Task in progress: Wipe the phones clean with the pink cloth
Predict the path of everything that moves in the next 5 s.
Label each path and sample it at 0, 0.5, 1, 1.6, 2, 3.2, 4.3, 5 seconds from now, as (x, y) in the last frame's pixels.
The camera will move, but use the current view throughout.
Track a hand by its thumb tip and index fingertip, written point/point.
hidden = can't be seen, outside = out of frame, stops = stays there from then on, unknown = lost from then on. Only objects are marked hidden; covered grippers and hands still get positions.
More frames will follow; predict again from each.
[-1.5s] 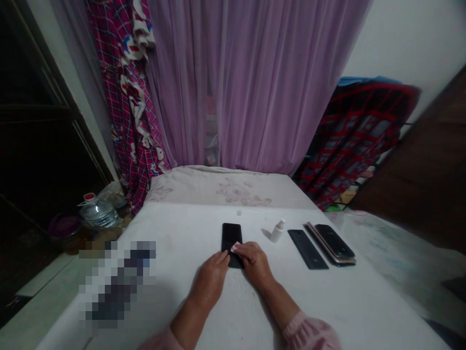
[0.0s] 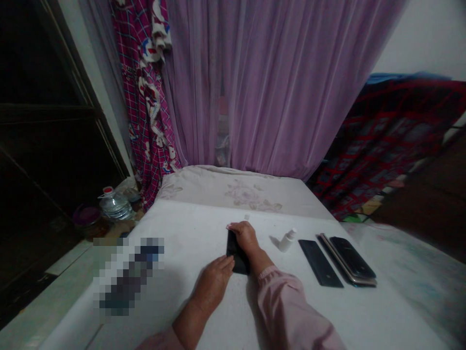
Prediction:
small pink cloth: (229, 227) (234, 247) (238, 233) (243, 231) (242, 253) (261, 253) (245, 236) (241, 233)
left hand: (230, 269)/(237, 263) (229, 268)/(238, 262) (230, 268)/(237, 263) (229, 269)/(237, 263) (230, 269)/(238, 262) (232, 238)/(250, 236) (239, 287)/(241, 263) (243, 281)/(244, 265)
right hand: (231, 227)/(225, 228) (235, 252)/(228, 250) (240, 237)/(232, 236) (246, 235)/(238, 233) (247, 258)/(238, 256) (266, 258)/(259, 251) (246, 237)/(240, 235) (245, 235)/(237, 233)

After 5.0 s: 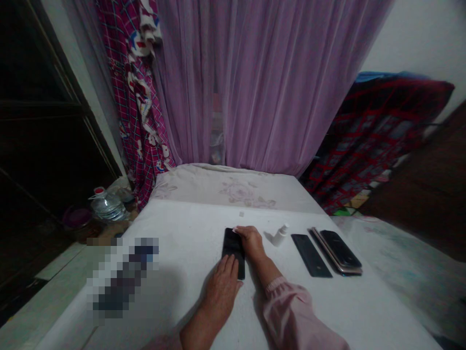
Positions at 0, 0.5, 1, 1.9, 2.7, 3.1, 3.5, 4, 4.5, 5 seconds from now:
small pink cloth: (236, 230) (231, 234) (229, 242) (227, 230) (235, 236) (239, 236) (240, 250) (239, 232) (250, 250) (256, 250)
left hand: (238, 276)/(239, 261) (233, 275)/(238, 265) (231, 274)/(238, 264) (233, 275)/(239, 264) (235, 275)/(239, 266) (234, 276)/(240, 265) (233, 275)/(239, 265) (234, 277)/(239, 264) (229, 256)/(238, 254) (221, 247)/(234, 237)
right hand: (240, 232)/(232, 230) (235, 238)/(227, 238) (230, 248)/(222, 247) (232, 232)/(224, 232) (239, 240)/(230, 238) (245, 241)/(235, 239) (246, 258)/(235, 252) (242, 237)/(234, 234) (255, 255)/(250, 249) (258, 253)/(254, 247)

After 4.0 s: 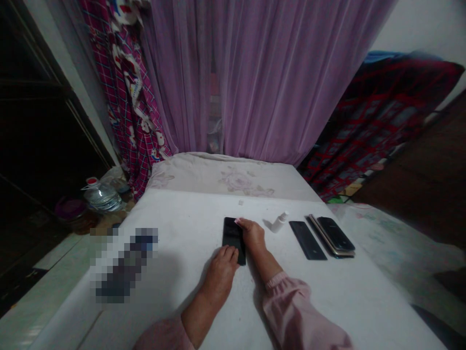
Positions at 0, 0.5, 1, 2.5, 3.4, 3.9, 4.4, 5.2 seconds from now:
small pink cloth: (238, 221) (250, 237) (255, 237) (236, 219) (225, 227) (222, 218) (248, 228) (250, 229)
left hand: (234, 262)/(239, 250) (229, 244)/(238, 241) (221, 235)/(233, 225) (227, 262)/(234, 250) (229, 260)/(234, 250) (230, 262)/(234, 251) (233, 263)/(234, 248) (237, 260)/(231, 242)
right hand: (242, 225)/(234, 222) (255, 242)/(250, 236) (258, 240)/(254, 234) (239, 220)/(231, 219) (228, 230)/(220, 230) (225, 220)/(218, 220) (252, 233)/(247, 227) (254, 233)/(249, 226)

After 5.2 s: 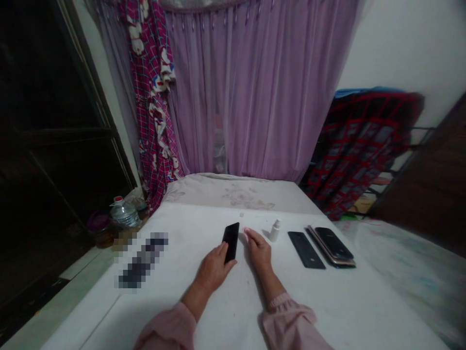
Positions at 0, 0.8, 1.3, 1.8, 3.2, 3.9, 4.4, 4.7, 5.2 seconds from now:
black smartphone: (230, 243) (233, 246) (237, 253) stops
small pink cloth: (245, 232) (241, 228) (241, 232) (236, 245) (234, 243) (235, 243) (235, 232) (235, 244) (234, 234)
left hand: (233, 260)/(229, 244) (234, 265)/(232, 247) (240, 275)/(238, 257) stops
right hand: (249, 236)/(245, 230) (247, 233)/(239, 227) (245, 235)/(239, 232) (240, 247)/(233, 246) (238, 244)/(232, 244) (238, 243)/(233, 241) (238, 234)/(233, 233) (238, 244)/(234, 244) (237, 234)/(232, 233)

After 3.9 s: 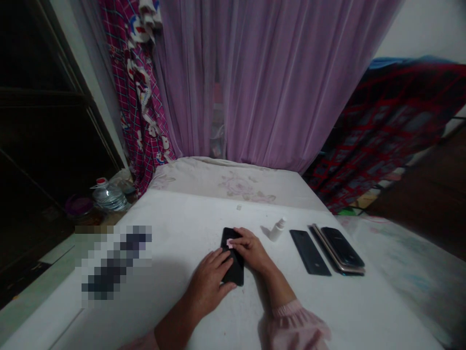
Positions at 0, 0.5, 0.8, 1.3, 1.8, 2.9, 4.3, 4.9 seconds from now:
black smartphone: (232, 256) (232, 255) (231, 254) (232, 254) (231, 255) (231, 251) (227, 241) (227, 241)
small pink cloth: (230, 243) (230, 230) (229, 244) (229, 232) (225, 230) (234, 239) (232, 239) (230, 237)
left hand: (231, 285)/(235, 262) (232, 282)/(236, 260) (232, 283)/(236, 259) (232, 281)/(236, 260) (231, 282)/(234, 260) (231, 277)/(233, 256) (226, 271)/(231, 260) (226, 273)/(233, 261)
right hand: (234, 244)/(228, 241) (234, 232)/(228, 230) (234, 244)/(228, 244) (233, 233)/(226, 231) (229, 229)/(224, 229) (237, 237)/(232, 236) (236, 249)/(228, 244) (232, 249)/(226, 245)

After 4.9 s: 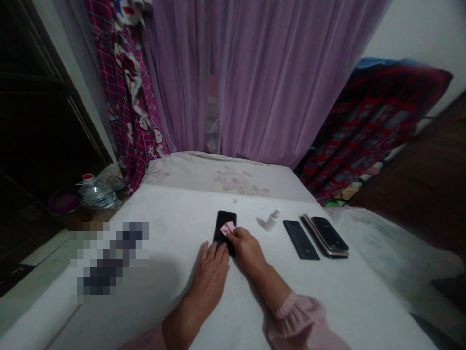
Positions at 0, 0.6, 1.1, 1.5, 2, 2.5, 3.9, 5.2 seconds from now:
small pink cloth: (228, 228) (234, 236) (229, 245) (230, 239) (234, 242) (230, 230) (229, 234) (224, 243)
left hand: (225, 262)/(231, 251) (219, 248)/(226, 231) (218, 242)/(222, 239) (218, 243)/(221, 239) (216, 248)/(230, 246) (227, 255)/(216, 232) stops
right hand: (230, 240)/(224, 236) (240, 235)/(238, 231) (239, 236)/(235, 229) (233, 234)/(236, 236) (234, 238)/(236, 236) (238, 241)/(226, 229) (235, 241)/(226, 235) (226, 244)/(220, 244)

